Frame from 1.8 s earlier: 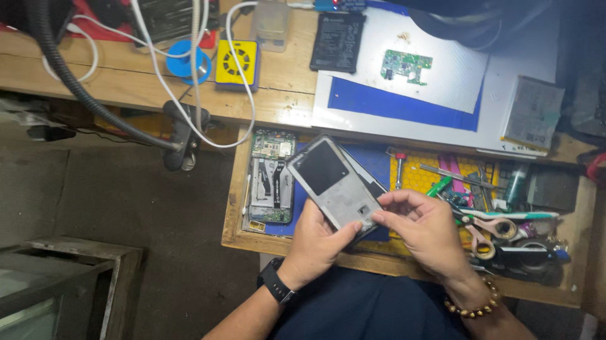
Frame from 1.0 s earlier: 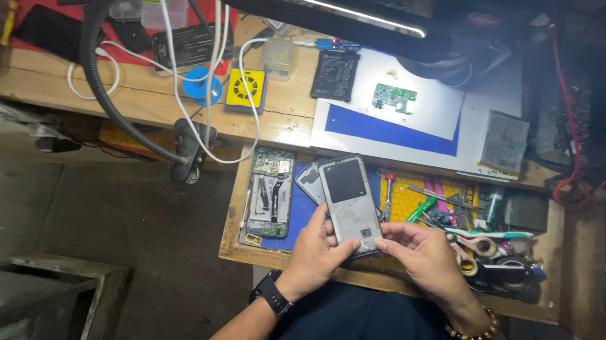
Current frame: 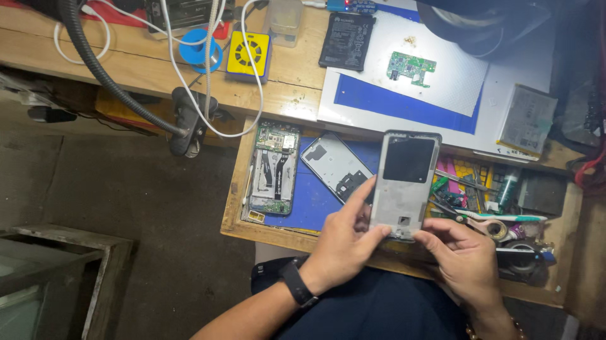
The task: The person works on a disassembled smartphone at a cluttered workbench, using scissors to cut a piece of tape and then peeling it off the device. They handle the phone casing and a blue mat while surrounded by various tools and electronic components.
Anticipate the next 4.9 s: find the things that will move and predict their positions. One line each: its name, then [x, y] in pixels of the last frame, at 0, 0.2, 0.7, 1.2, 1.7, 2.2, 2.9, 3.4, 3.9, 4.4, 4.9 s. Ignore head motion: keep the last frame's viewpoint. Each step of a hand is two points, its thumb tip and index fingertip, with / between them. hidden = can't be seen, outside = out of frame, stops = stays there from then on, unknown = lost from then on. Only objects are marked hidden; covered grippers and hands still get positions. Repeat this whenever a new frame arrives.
gray phone screen panel with black square: [404, 184] [323, 146] [284, 173] [295, 180] [288, 182] [285, 183] [287, 176] stops
black plastic motherboard cover: [352, 186] [352, 186] [352, 186] [359, 190] [433, 151] [528, 122] stops
left hand: [388, 226]/[376, 171] [323, 197]/[303, 149] [285, 218]/[260, 175] [293, 225]/[273, 183] [286, 226]/[268, 184] [283, 226]/[264, 184] [288, 222]/[265, 180] [284, 219]/[260, 179] stops
right hand: [420, 235]/[419, 217] [420, 223]/[424, 205] [353, 209]/[365, 183] [366, 204]/[370, 192] [446, 154]/[447, 144] [523, 126]/[548, 121] [351, 198]/[353, 191] [370, 188]/[373, 182] [345, 191]/[350, 190] [381, 170]/[384, 168] [398, 165]/[395, 162]

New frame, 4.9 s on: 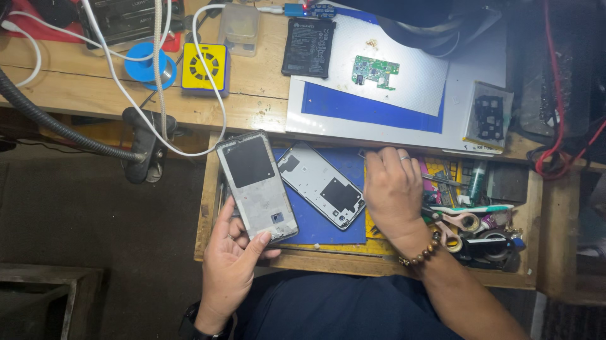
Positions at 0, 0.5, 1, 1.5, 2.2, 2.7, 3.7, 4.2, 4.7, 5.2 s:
gray phone screen panel with black square: [258, 188] [250, 191] [245, 191] [258, 187] [257, 186] [249, 189] [262, 183] [255, 187] [248, 189] [256, 186]
small SIM card tray: [363, 154] [413, 139] [475, 120] [489, 118] stops
right hand: [372, 164]/[369, 162] [376, 177]/[374, 168] [484, 120]/[485, 117] [343, 191]/[338, 183] [316, 193]/[315, 186] [430, 120]/[432, 111] [318, 187]/[319, 183] [324, 186]/[330, 181] [435, 114]/[437, 113] [342, 202]/[344, 195]

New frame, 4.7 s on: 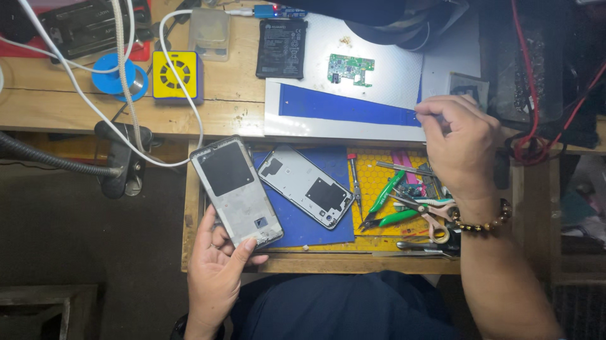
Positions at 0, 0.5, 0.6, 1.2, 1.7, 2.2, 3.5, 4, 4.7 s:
gray phone screen panel with black square: [237, 194] [244, 190] [246, 190] [244, 190] [242, 190] [249, 191] [241, 194] [247, 192] [250, 191]
left hand: [248, 242]/[216, 202] [256, 237]/[223, 196] [258, 238]/[224, 197] [256, 238]/[223, 197] [254, 239]/[220, 198] [259, 238]/[228, 196] [250, 244]/[218, 202] [255, 240]/[223, 198] [260, 240]/[227, 197]
right hand: [416, 107]/[418, 106] [332, 200]/[332, 193] [318, 204]/[321, 198] [331, 191]/[333, 184] [335, 192]/[334, 185] [308, 202]/[309, 196] [413, 130]/[418, 130] [424, 119]/[427, 113] [316, 205]/[319, 201]

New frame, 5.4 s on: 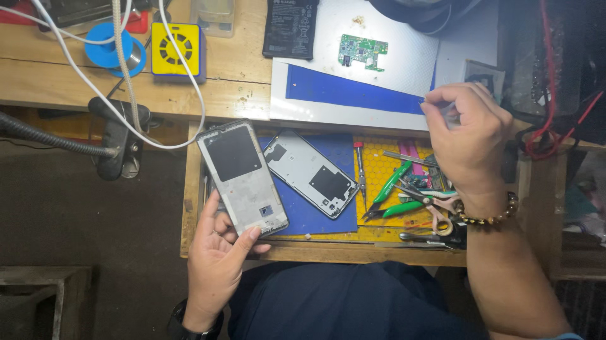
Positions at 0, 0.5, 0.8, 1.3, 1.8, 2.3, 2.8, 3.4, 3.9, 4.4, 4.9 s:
gray phone screen panel with black square: [242, 180] [245, 179] [252, 177] [255, 178] [254, 177] [244, 180] stops
left hand: [252, 229]/[220, 185] [256, 230]/[223, 185] [262, 226]/[231, 182] [265, 226]/[231, 182] [263, 226]/[229, 183] [254, 230]/[221, 186] [251, 230]/[218, 186] [259, 227]/[224, 184] stops
right hand: [427, 102]/[434, 102] [428, 113]/[433, 114] [316, 181]/[316, 175] [307, 180]/[307, 171] [297, 178]/[290, 170] [417, 106]/[422, 104] [430, 104]/[431, 98] [338, 207]/[336, 198] [332, 197]/[336, 191] [454, 91]/[459, 88] [447, 102]/[448, 103]

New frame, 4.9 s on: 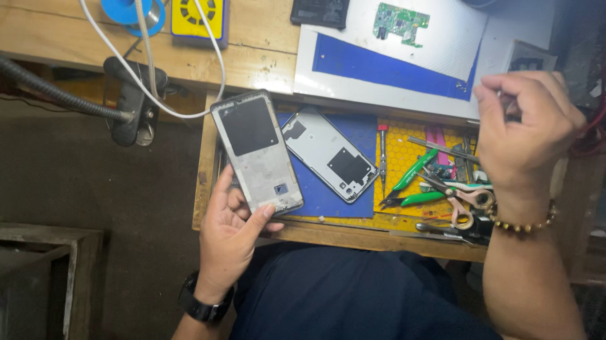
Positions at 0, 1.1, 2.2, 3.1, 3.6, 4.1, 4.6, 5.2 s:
gray phone screen panel with black square: [258, 155] [253, 147] [245, 148] [250, 151] [250, 148] [256, 146] [244, 149] [269, 159]
blue phone back cover with gray inside: [329, 154] [348, 177] [374, 158] [391, 135] [338, 175] [334, 170] [331, 162] [331, 162]
left hand: [266, 206]/[234, 159] [266, 201]/[230, 156] [259, 199]/[224, 156] [263, 200]/[227, 155] [262, 199]/[227, 155] [265, 196]/[233, 151] [254, 199]/[223, 154] [268, 211]/[242, 161]
right hand: [481, 89]/[483, 89] [388, 191]/[387, 178] [381, 209]/[407, 155] [391, 186]/[418, 140] [374, 178]/[352, 181] [373, 180]/[365, 169] [421, 147]/[424, 139] [403, 158]/[405, 153]

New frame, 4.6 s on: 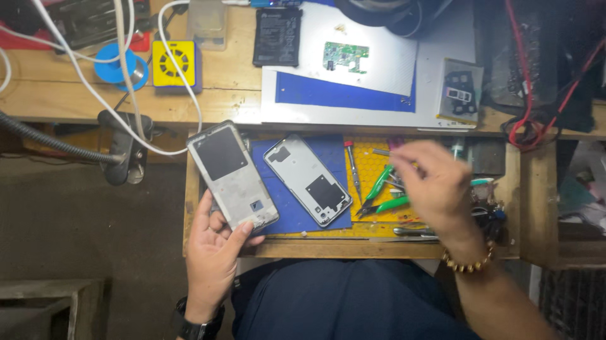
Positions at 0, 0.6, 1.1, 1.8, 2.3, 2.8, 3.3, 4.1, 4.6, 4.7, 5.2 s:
gray phone screen panel with black square: [233, 179] [256, 186] [240, 184] [237, 187] [244, 189] [239, 184] [253, 180] [301, 180] [317, 181] [320, 181] [294, 151]
blue phone back cover with gray inside: [308, 180] [308, 180] [305, 178] [320, 184] stops
left hand: [246, 225]/[214, 186] [260, 235]/[231, 191] [248, 230]/[218, 191] [243, 232]/[212, 193] [242, 237]/[221, 194] [232, 227]/[219, 188] [250, 228]/[230, 186] [302, 228]/[281, 189] [316, 232]/[293, 192] [320, 230]/[296, 190] [298, 203]/[278, 168]
right hand: [394, 158]/[395, 151] [378, 170]/[380, 165] [307, 220]/[322, 176] [393, 128]/[394, 124] [430, 153]/[431, 142] [421, 209]/[424, 201] [339, 237]/[338, 227] [318, 231]/[320, 234] [332, 229]/[336, 231] [336, 227]/[337, 228] [328, 194]/[319, 196]

